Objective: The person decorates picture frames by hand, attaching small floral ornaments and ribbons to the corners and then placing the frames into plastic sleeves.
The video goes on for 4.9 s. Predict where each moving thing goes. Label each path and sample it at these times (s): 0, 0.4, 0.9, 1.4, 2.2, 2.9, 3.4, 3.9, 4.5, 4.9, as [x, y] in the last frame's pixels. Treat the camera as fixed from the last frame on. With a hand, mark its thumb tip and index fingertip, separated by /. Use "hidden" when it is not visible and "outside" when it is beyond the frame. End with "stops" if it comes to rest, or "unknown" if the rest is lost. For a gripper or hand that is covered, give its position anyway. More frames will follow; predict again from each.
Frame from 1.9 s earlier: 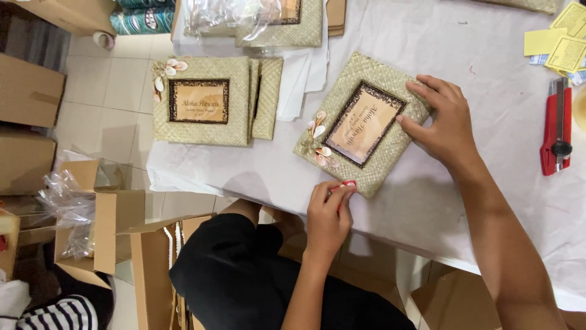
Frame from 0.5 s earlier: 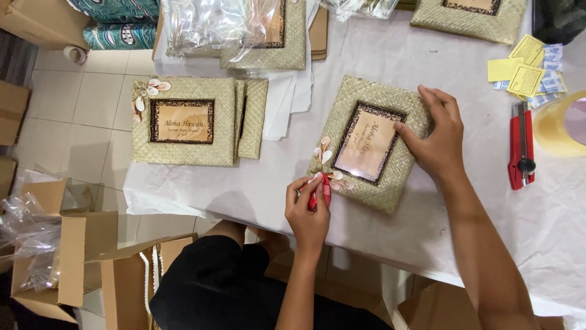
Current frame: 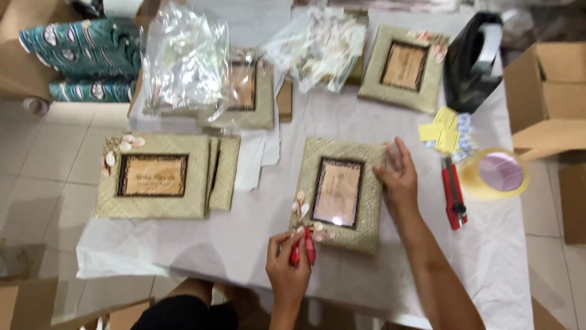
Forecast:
woven picture frame with shell flowers: [338, 192] [337, 189] [343, 190] [343, 193] [346, 192] [348, 188] stops
small red patterned cloth: [303, 248] [305, 248] [311, 203] [305, 204] [300, 205] [308, 233] [309, 238] [311, 222] [308, 197] [304, 197]
left hand: [301, 241]/[302, 232] [303, 237]/[304, 230] [306, 197]/[306, 187] [298, 197]/[299, 189] [294, 200]/[291, 193] [311, 230]/[307, 222] [311, 236]/[312, 231] [310, 217]/[309, 210] [308, 192]/[306, 180] [303, 187]/[303, 176]
right hand: [375, 168]/[398, 140] [370, 164]/[381, 144] [378, 166]/[377, 151] [380, 171]/[377, 151] [383, 171]/[383, 147] [386, 169]/[386, 144] stops

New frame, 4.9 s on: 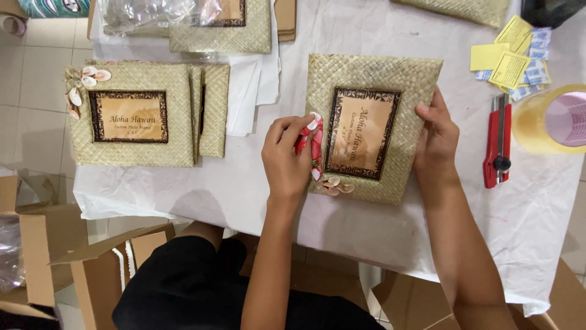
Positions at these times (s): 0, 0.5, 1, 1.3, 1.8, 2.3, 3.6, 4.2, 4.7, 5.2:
woven picture frame with shell flowers: [363, 129] [362, 136] [358, 147] [352, 149] [366, 151] [368, 152] [353, 173] [351, 151] stops
small red patterned cloth: [311, 144] [314, 151] [311, 157] [313, 158] [326, 155] [318, 155] [313, 182] [303, 174] hidden hidden
left hand: [311, 132]/[311, 118] [315, 138]/[313, 129] [319, 146]/[306, 133] [318, 147]/[299, 122] [334, 144]/[316, 114] [307, 147]/[305, 115] [291, 152]/[310, 138] [291, 130]/[302, 120] [293, 139]/[299, 118] [293, 136]/[301, 118]
right hand: [418, 106]/[422, 71] [414, 109]/[417, 78] [400, 111]/[417, 84] [393, 114]/[413, 92] [394, 150]/[412, 115] [315, 184]/[310, 151] [305, 188]/[311, 182] [291, 192]/[290, 165] [277, 166]/[282, 129] [304, 111]/[325, 66]

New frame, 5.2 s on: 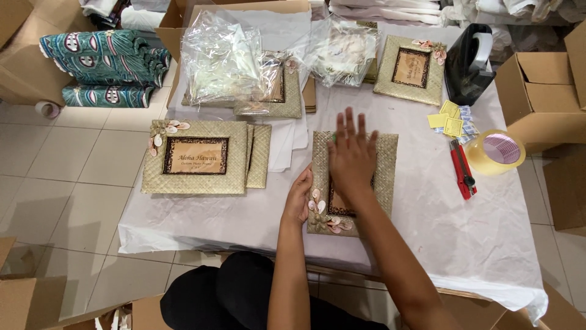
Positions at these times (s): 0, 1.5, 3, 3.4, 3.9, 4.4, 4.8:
small red patterned cloth: hidden [376, 145] [371, 201] [371, 177] [359, 182] [358, 203] [356, 165]
right hand: [329, 139]/[341, 113] [377, 146]/[393, 122] [371, 210]/[387, 185] [375, 185]/[377, 171] [363, 194]/[356, 187] [364, 208]/[354, 204] [360, 172]/[355, 166]

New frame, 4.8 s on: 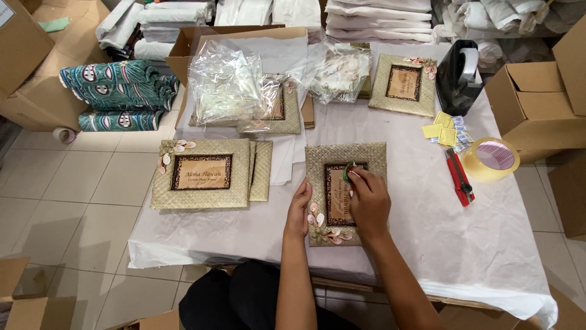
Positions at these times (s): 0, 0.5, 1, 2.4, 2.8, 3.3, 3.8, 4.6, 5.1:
small red patterned cloth: [350, 174] [335, 194] [342, 217] [338, 175] [351, 173] [342, 186] [351, 196] [354, 196] [339, 206]
right hand: [354, 181]/[348, 175] [341, 205]/[332, 196] [352, 228]/[341, 216] [328, 194]/[336, 172] [337, 193]/[351, 172] [311, 204]/[324, 179] [322, 212]/[334, 189] [329, 216]/[342, 193] [314, 225]/[323, 201]

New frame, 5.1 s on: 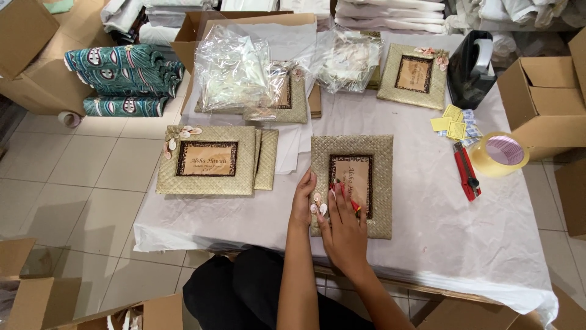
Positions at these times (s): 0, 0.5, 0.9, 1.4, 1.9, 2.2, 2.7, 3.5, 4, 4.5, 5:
woven picture frame with shell flowers: [352, 186] [349, 182] [350, 183] [341, 176] [338, 173] [336, 172] [338, 173] [364, 169] [354, 189] [344, 194] [344, 193]
small red patterned cloth: [345, 197] [342, 208] [351, 210] [351, 221] [372, 212] [395, 196] [399, 212] [395, 237] [370, 218] [348, 201] [367, 212]
left hand: [310, 177]/[311, 166] [313, 176]/[311, 165] [314, 174]/[311, 165] [305, 173]/[303, 165] [303, 169]/[300, 159] [302, 172]/[301, 163] [301, 174]/[301, 166] [318, 177]/[319, 169] [302, 194]/[325, 190] [323, 193]/[316, 189] [323, 194]/[319, 190]
right hand: [318, 216]/[329, 191] [336, 227]/[335, 212] [360, 225]/[351, 213] [352, 235]/[345, 225] [377, 217]/[374, 210] [403, 200]/[402, 193] [389, 202]/[392, 205] [394, 204]/[392, 218] [342, 226]/[341, 224] [341, 222]/[346, 198] [369, 234]/[371, 210]

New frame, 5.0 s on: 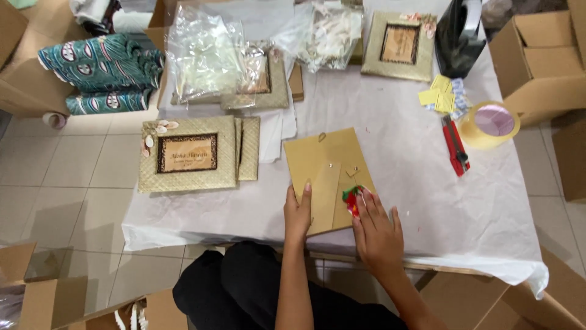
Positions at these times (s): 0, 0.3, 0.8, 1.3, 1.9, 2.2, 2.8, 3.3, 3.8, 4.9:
small red patterned cloth: [353, 199] [348, 187] [333, 182] [321, 175] [313, 167] [305, 189] [292, 167] [289, 153] [299, 179] [327, 152]
left hand: [307, 184]/[304, 180] [308, 186]/[304, 179] [306, 184]/[303, 178] [301, 180]/[303, 184] [290, 175]/[302, 181] [287, 176]/[303, 178] [284, 173]/[292, 175] [284, 172]/[294, 175] [282, 177]/[300, 178] [307, 180]/[305, 185]
right hand: [355, 221]/[357, 197] [340, 210]/[346, 183] [323, 204]/[331, 179] [312, 197]/[320, 172] [305, 194]/[311, 166] [304, 217]/[298, 191] [294, 187]/[290, 166] [289, 173]/[288, 152] [303, 200]/[297, 178] [318, 173]/[328, 151]

